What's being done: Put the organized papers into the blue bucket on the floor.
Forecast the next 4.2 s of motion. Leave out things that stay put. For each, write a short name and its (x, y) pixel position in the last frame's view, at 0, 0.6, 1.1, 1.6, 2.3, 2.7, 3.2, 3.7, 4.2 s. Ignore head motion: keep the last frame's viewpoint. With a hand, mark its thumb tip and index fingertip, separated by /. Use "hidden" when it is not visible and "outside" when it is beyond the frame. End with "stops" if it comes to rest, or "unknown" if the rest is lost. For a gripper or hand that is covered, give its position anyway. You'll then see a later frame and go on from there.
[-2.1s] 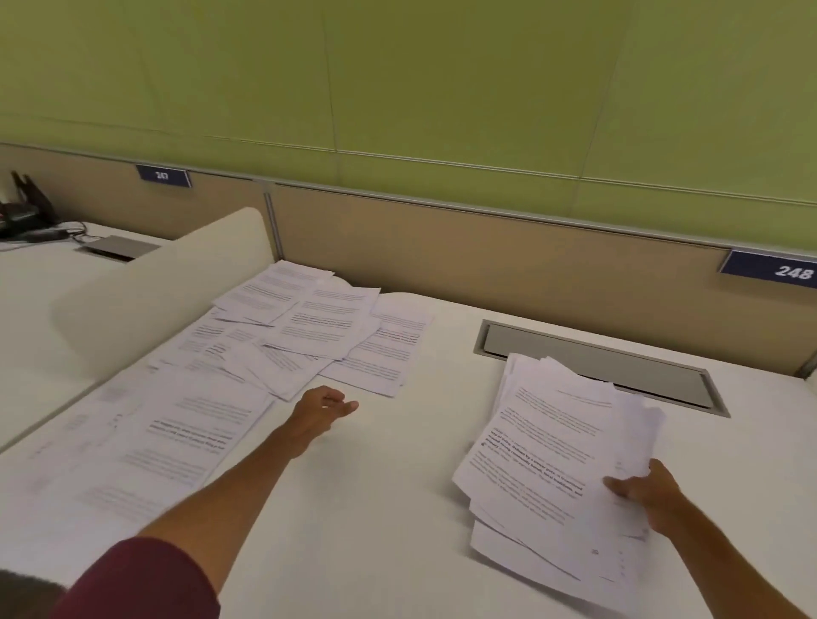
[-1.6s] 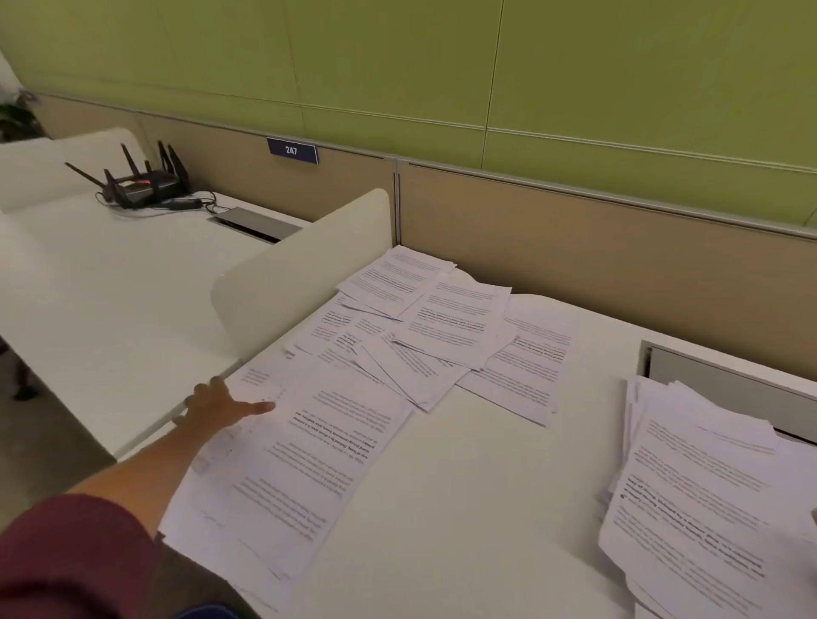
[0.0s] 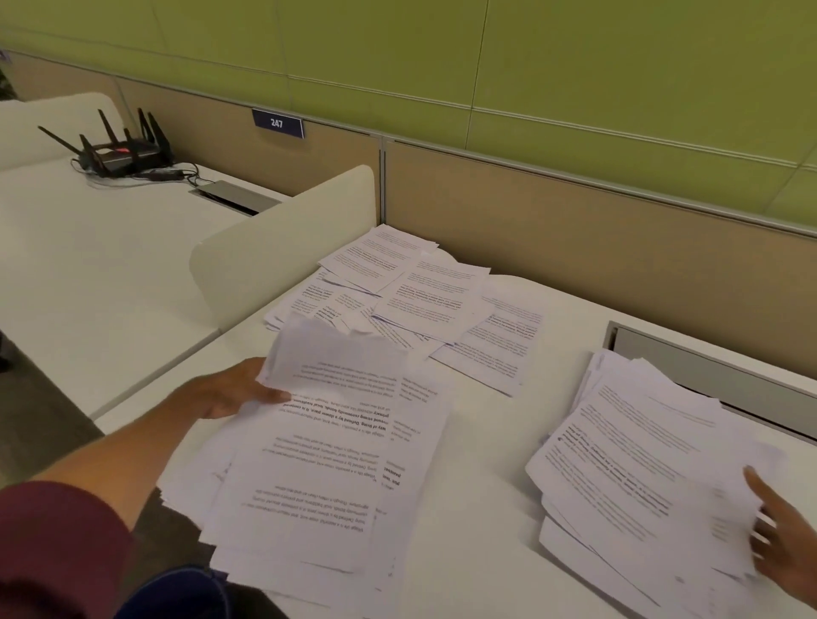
thick stack of printed papers: hidden (709, 517) (650, 505) (623, 481) (671, 407) (762, 356) (735, 377) (732, 383) (650, 464)
bundle of printed sheets: hidden (610, 450) (692, 486) hidden hidden hidden hidden hidden hidden

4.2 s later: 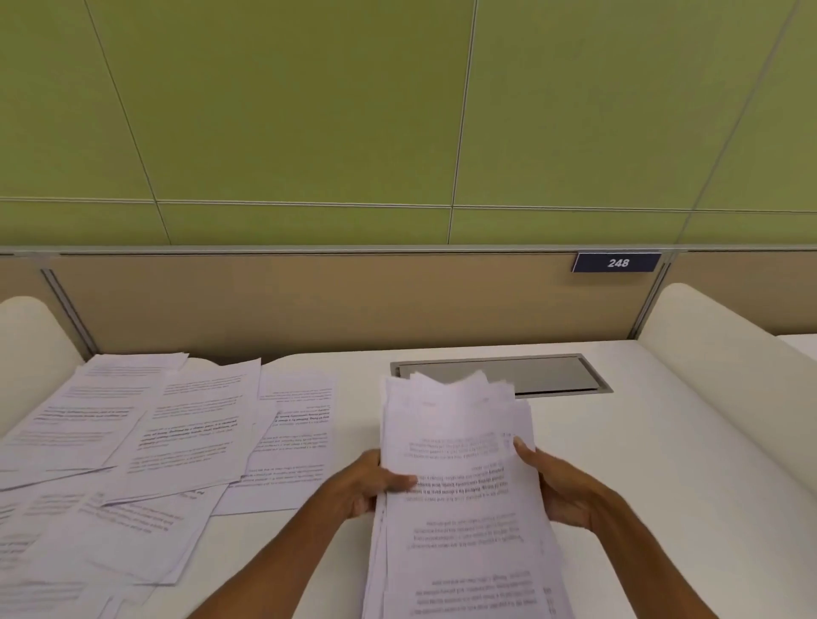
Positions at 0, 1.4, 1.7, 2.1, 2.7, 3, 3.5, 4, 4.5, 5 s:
thick stack of printed papers: (462, 504) (460, 545) (461, 535) (456, 539) (450, 540) (450, 544) (452, 543) (457, 551) (455, 557) (465, 566)
small bundle of printed sheets: (32, 562) (32, 562) (51, 558) (118, 563) (171, 576) (181, 577) (181, 577) outside outside (421, 600)
few printed sheets: (89, 412) (89, 412) (89, 412) (143, 412) (174, 413) (173, 417) (169, 427) stops
loose bundle of printed sheets: (179, 449) (179, 449) (179, 449) (231, 450) (275, 452) (278, 451) (285, 465) stops
couple of printed sheets: (291, 440) (291, 440) (291, 440) (332, 423) (370, 405) stops
left hand: (419, 483)/(420, 468) (92, 502)/(23, 516) (100, 502)/(12, 501) (153, 514)/(84, 475) (215, 499)/(156, 487) (227, 512)/(150, 501) (189, 523)/(181, 499) outside (34, 567)/(58, 517) (350, 555)/(335, 510)
right hand: (508, 446)/(485, 454) (537, 473)/(460, 506) (531, 479)/(456, 512) (526, 477)/(450, 515) (533, 477)/(448, 516) (544, 466)/(455, 502) (539, 471)/(456, 504) (551, 480)/(462, 519) (552, 467)/(498, 504) (559, 469)/(503, 495)

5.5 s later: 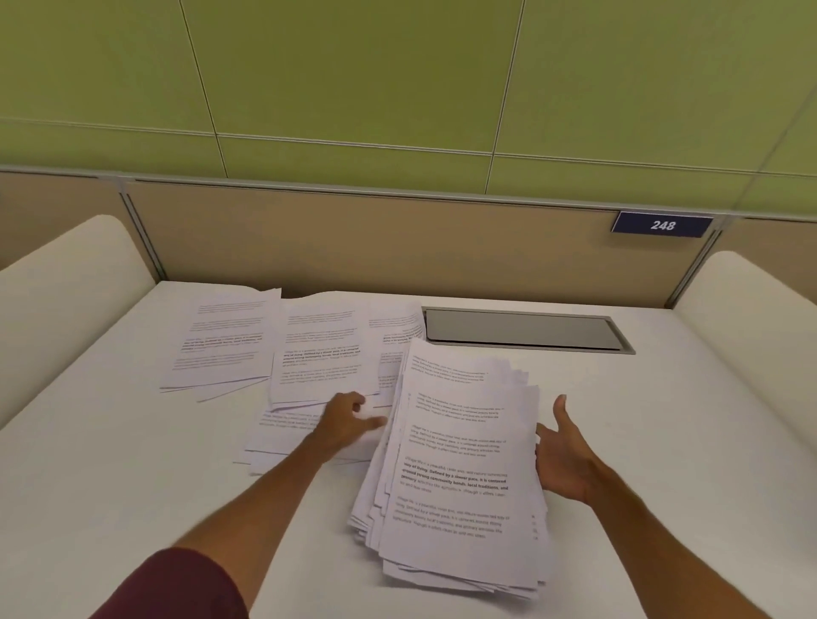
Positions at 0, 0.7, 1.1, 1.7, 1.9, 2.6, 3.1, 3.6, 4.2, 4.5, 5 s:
thick stack of printed papers: (457, 466) (468, 463) (473, 456) (469, 454) (468, 466) (464, 500) (466, 474) (471, 470) (466, 468) (487, 501) (449, 471)
few printed sheets: (223, 341) (223, 341) (215, 333) (211, 332) (207, 309) (442, 412) (446, 417) (447, 417) (445, 416) hidden hidden
loose bundle of printed sheets: (317, 373) (317, 373) (317, 373) (317, 373) (317, 373) (317, 373) (317, 373) (336, 371) (317, 304) (402, 386) (435, 456)
left hand: (378, 419)/(361, 411) (187, 352)/(161, 362) (231, 367)/(169, 364) (193, 368)/(185, 362) (189, 355)/(188, 333) (401, 433)/(394, 415) (286, 372)/(238, 382) (327, 371)/(309, 365) (294, 338)/(297, 313) (355, 399)/(367, 369) (395, 420)/(395, 408)

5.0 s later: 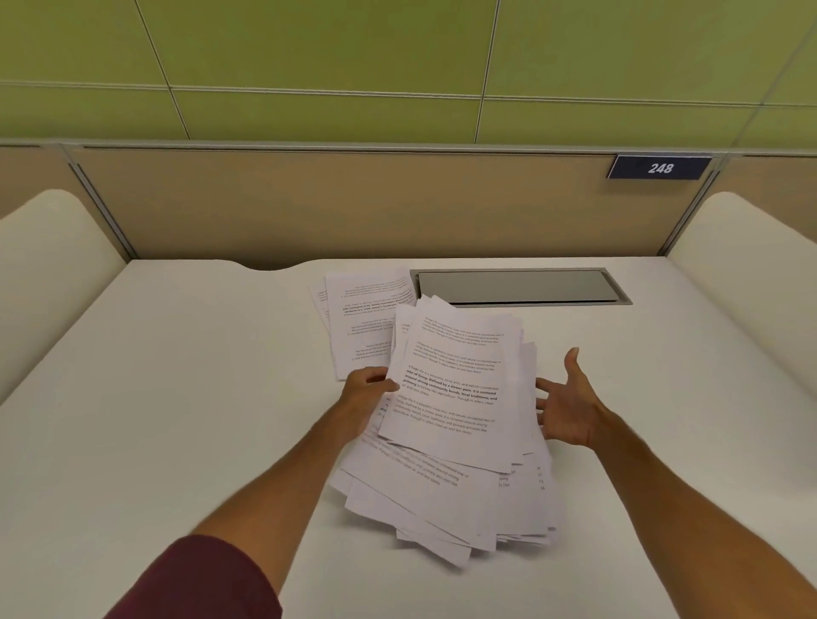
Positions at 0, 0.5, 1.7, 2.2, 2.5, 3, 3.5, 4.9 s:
thick stack of printed papers: (453, 434) (458, 433) (455, 430) (453, 459) (450, 428) (466, 409) (493, 237) (478, 305)
couple of printed sheets: (364, 316) (362, 312) (357, 250) (437, 373) (455, 400) hidden hidden hidden
left hand: (396, 388)/(395, 376) (353, 337)/(326, 335) (320, 312)/(313, 293) (378, 409)/(375, 384) (411, 425)/(374, 396) (422, 396)/(388, 384) (437, 279)/(426, 257) (433, 303)/(423, 269)
right hand: (573, 350)/(517, 381) (571, 353)/(518, 382) (568, 349)/(514, 381) (562, 348)/(512, 380) (526, 362)/(502, 389) (500, 392)/(492, 368) (524, 286)/(528, 263) (413, 222)/(419, 175)

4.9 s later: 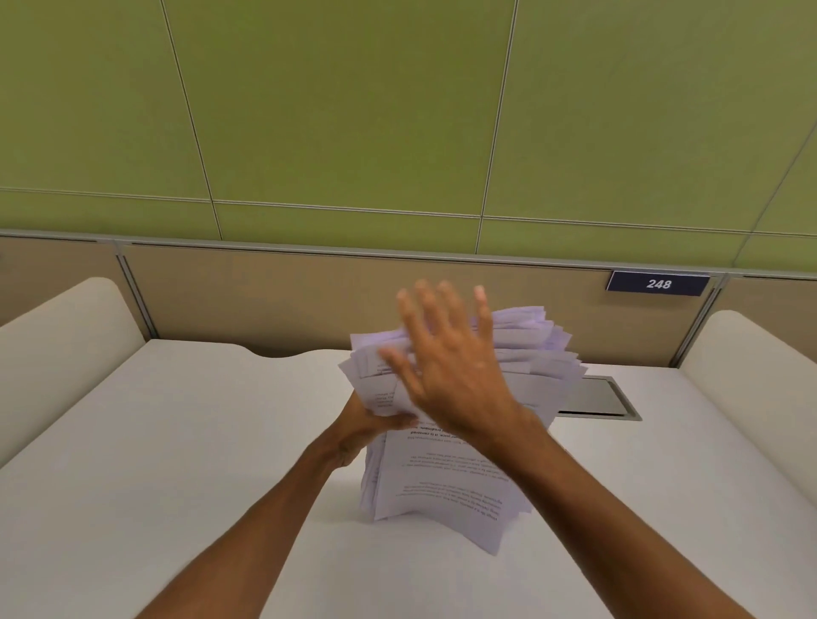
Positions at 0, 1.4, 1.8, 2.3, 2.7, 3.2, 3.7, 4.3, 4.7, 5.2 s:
thick stack of printed papers: (453, 428) (443, 442) (450, 443) (481, 391) (477, 402) (477, 397) (469, 438) (456, 551) (377, 601) outside
left hand: (414, 416)/(407, 381) (413, 414)/(410, 382) (415, 412)/(410, 387) (442, 385)/(440, 378) (443, 393)/(424, 372) (445, 413)/(424, 385) (425, 444)/(419, 408) (367, 477)/(398, 490) (231, 542)/(299, 542) outside
right hand: (384, 347)/(398, 300) (464, 334)/(477, 286) (495, 428)/(527, 379) (526, 385)/(537, 383) (513, 400)/(547, 379) (509, 423)/(537, 395) (531, 414)/(497, 419) (545, 462)/(474, 488) (486, 480)/(408, 515) (253, 597)/outside

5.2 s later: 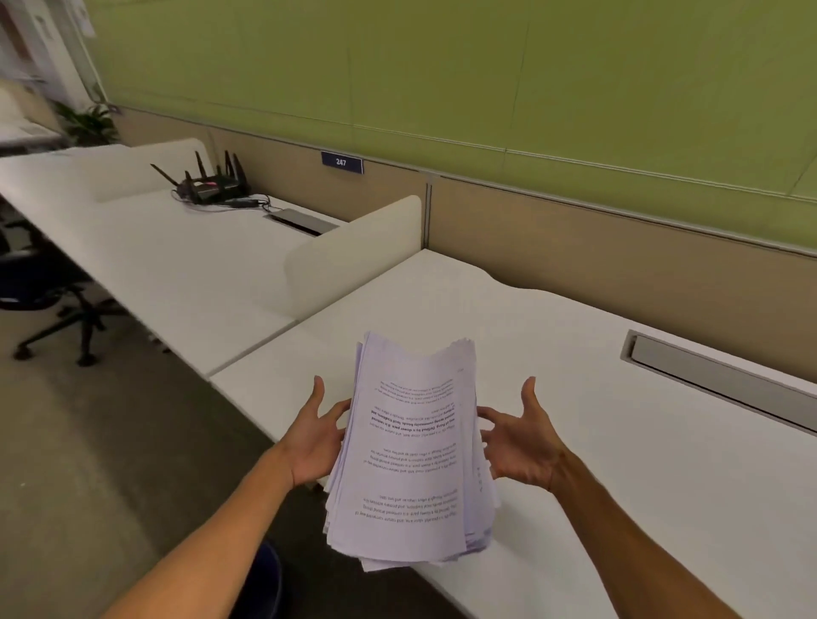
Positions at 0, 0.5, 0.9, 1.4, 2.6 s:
thick stack of printed papers: (412, 449) (232, 510) (173, 529) (152, 543) outside
left hand: (324, 376)/(363, 399) (82, 454)/(172, 465) outside/(105, 506) (16, 546)/(96, 552) outside
right hand: (525, 376)/(457, 409) (330, 397)/(285, 446) (244, 404)/(221, 457) (187, 445)/(190, 491) (227, 581)/(247, 577)

